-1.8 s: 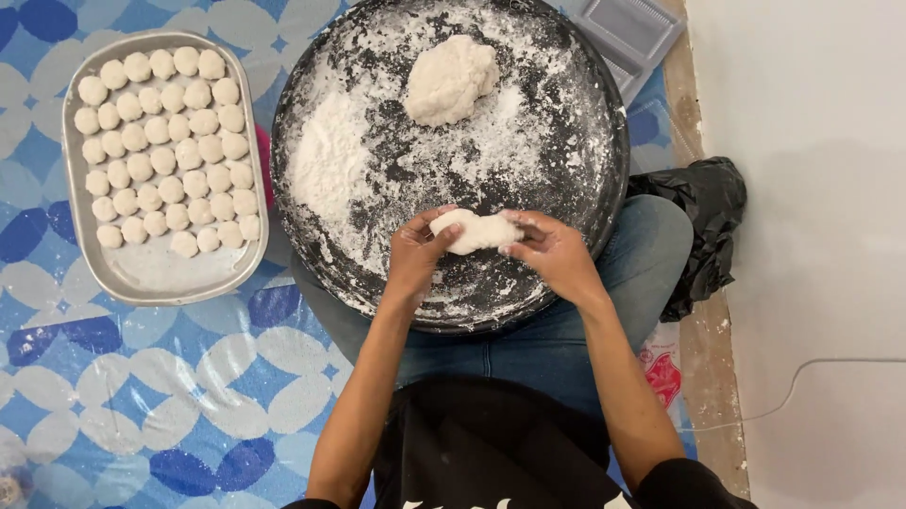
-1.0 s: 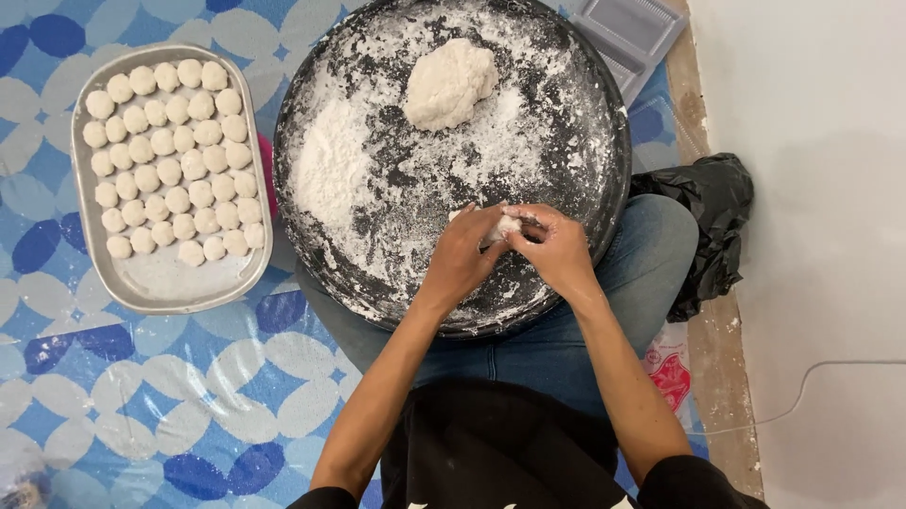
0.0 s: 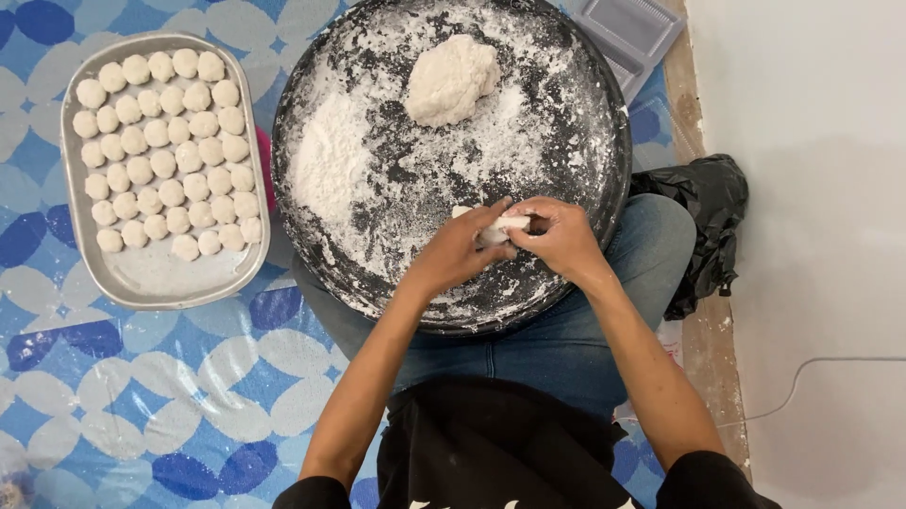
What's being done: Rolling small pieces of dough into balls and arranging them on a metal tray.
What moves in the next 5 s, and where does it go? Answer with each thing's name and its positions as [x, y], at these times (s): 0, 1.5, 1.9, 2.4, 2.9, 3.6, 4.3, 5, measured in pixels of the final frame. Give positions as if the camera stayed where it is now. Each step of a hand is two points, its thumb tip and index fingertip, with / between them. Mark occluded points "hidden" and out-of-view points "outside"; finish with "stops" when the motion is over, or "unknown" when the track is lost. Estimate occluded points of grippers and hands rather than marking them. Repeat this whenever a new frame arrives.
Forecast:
small dough ball: [517, 222] [491, 215] [527, 195] hidden hidden hidden [558, 208] [490, 210]
left hand: [508, 251]/[512, 202] [459, 189]/[485, 168] [474, 199]/[476, 171] [502, 232]/[504, 200] [498, 242]/[508, 213] [496, 235]/[506, 224] [506, 218]/[498, 171] [496, 207]/[488, 169]
right hand: [510, 229]/[511, 215] [479, 232]/[478, 186] [510, 204]/[525, 157] [519, 255]/[517, 230] [517, 241]/[513, 226] [531, 240]/[526, 187] [558, 222]/[563, 187] [523, 235]/[545, 161]

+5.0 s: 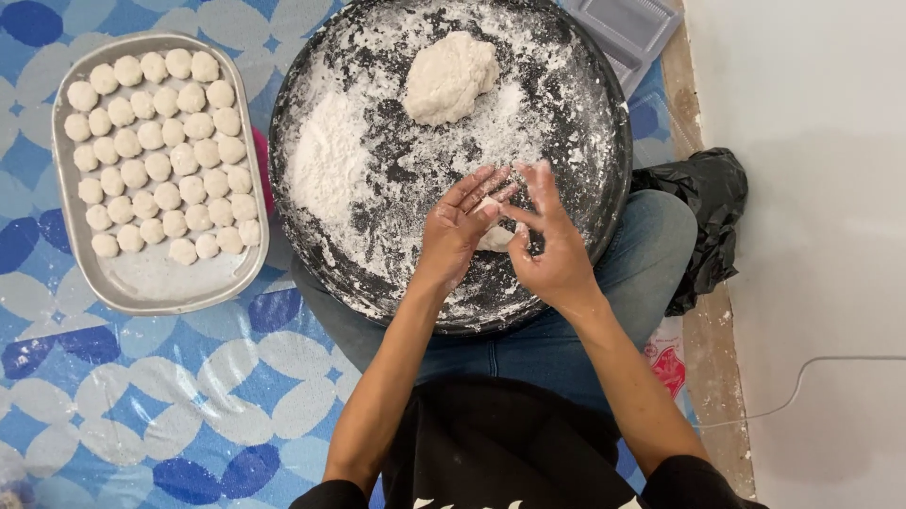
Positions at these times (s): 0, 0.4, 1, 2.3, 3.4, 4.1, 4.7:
elongated piece of dough: [497, 238] hidden hidden [488, 231] [534, 208] stops
small dough ball: [490, 209] [494, 221] [482, 236] [416, 166] [409, 181] stops
left hand: [496, 206]/[487, 168] [468, 200]/[478, 160] [473, 193]/[496, 191] [449, 178]/[402, 133] [417, 124]/[427, 71] [464, 105]/[451, 32] [454, 71]/[453, 11]
right hand: [523, 233]/[545, 159] [492, 229]/[486, 200] [485, 215]/[533, 144] [511, 253]/[513, 212] [414, 204]/[425, 156] [428, 206]/[445, 157] [427, 214]/[443, 159]

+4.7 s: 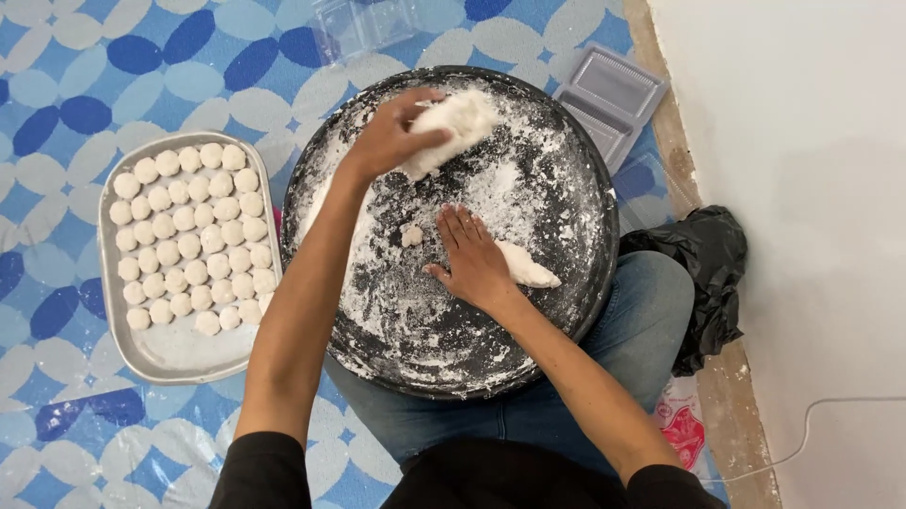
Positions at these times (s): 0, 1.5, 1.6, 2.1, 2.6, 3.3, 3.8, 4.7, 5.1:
large lump of dough: [450, 130] [462, 161] stops
small dough ball: [412, 236] [433, 263] [441, 252] [445, 249] [450, 247] hidden hidden [472, 241] [469, 240]
left hand: [447, 138]/[447, 90] [414, 226]/[412, 199] stops
right hand: [427, 262]/[442, 212] [433, 296]/[430, 253] [432, 279]/[436, 233] [420, 293]/[431, 246] [430, 287]/[450, 234] [419, 282]/[439, 225] [419, 277]/[439, 220] [461, 262]/[454, 252] [443, 277]/[462, 238]

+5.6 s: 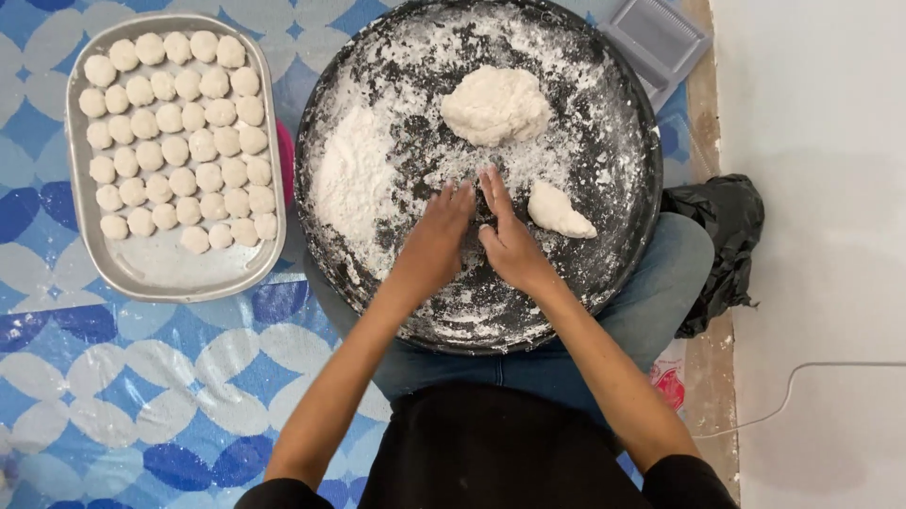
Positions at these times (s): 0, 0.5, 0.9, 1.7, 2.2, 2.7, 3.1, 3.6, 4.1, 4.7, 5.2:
small dough ball: [485, 198] [481, 197] [466, 193] [438, 185] [436, 182] [469, 172] [432, 153] hidden hidden hidden [469, 186]
left hand: [449, 234]/[472, 189] [518, 236]/[525, 195] [453, 232]/[465, 207] [448, 210]/[465, 179] [466, 203]/[420, 156] [513, 220]/[509, 177] [473, 178]/[423, 131] [480, 197]/[463, 150] [475, 207]/[452, 164] [506, 234]/[476, 184] [525, 234]/[499, 188]
right hand: [485, 225]/[492, 164] [481, 288]/[496, 248] [477, 263]/[495, 221] [467, 270]/[477, 227] [464, 288]/[478, 247] stops

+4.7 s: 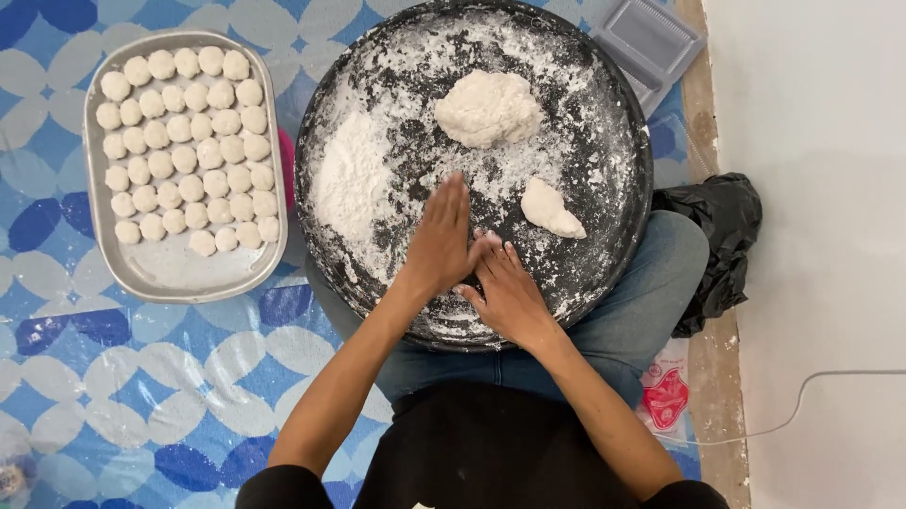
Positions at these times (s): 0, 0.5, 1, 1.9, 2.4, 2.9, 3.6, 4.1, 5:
small dough ball: hidden [456, 186] [433, 178] [471, 208] hidden hidden hidden hidden hidden
left hand: [494, 232]/[465, 183] [512, 232]/[487, 187] [479, 189]/[469, 156] [428, 209]/[427, 181] [421, 226]/[406, 172] [416, 245]/[426, 198] [421, 247]/[428, 197] [412, 247]/[423, 201] [410, 249]/[425, 199]
right hand: [457, 286]/[469, 245] [458, 285]/[469, 247] [462, 286]/[471, 246] [465, 247]/[479, 201] [456, 262]/[454, 215] [442, 229]/[446, 184] [435, 239]/[440, 197] [453, 254]/[456, 212] [452, 214]/[462, 167]

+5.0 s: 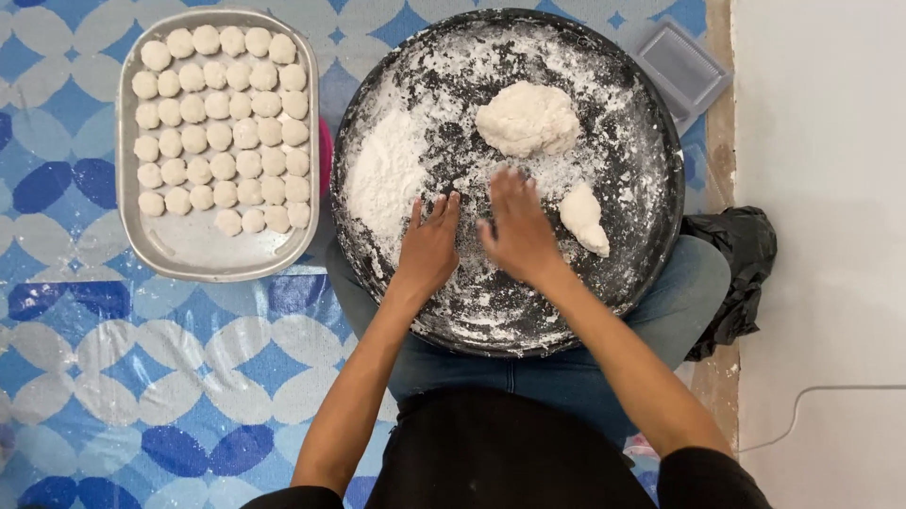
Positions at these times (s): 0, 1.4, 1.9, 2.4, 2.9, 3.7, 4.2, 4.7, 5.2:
small dough ball: hidden hidden hidden [493, 200] [483, 200] [469, 200] [478, 201] [485, 189] [490, 219]
left hand: [433, 245]/[452, 197] [509, 218]/[481, 178] [507, 192]/[468, 134] [523, 235]/[525, 200] [430, 197]/[428, 164] [504, 231]/[466, 186] [510, 231]/[474, 185] [512, 217]/[481, 174] [482, 210]/[490, 208]
right hand: [481, 215]/[494, 170] [529, 241]/[528, 206] [523, 247]/[517, 227] [536, 240]/[529, 219] [444, 201]/[450, 162] [553, 278]/[533, 259] [556, 280]/[530, 261] [557, 277]/[531, 252] [513, 233]/[517, 193]

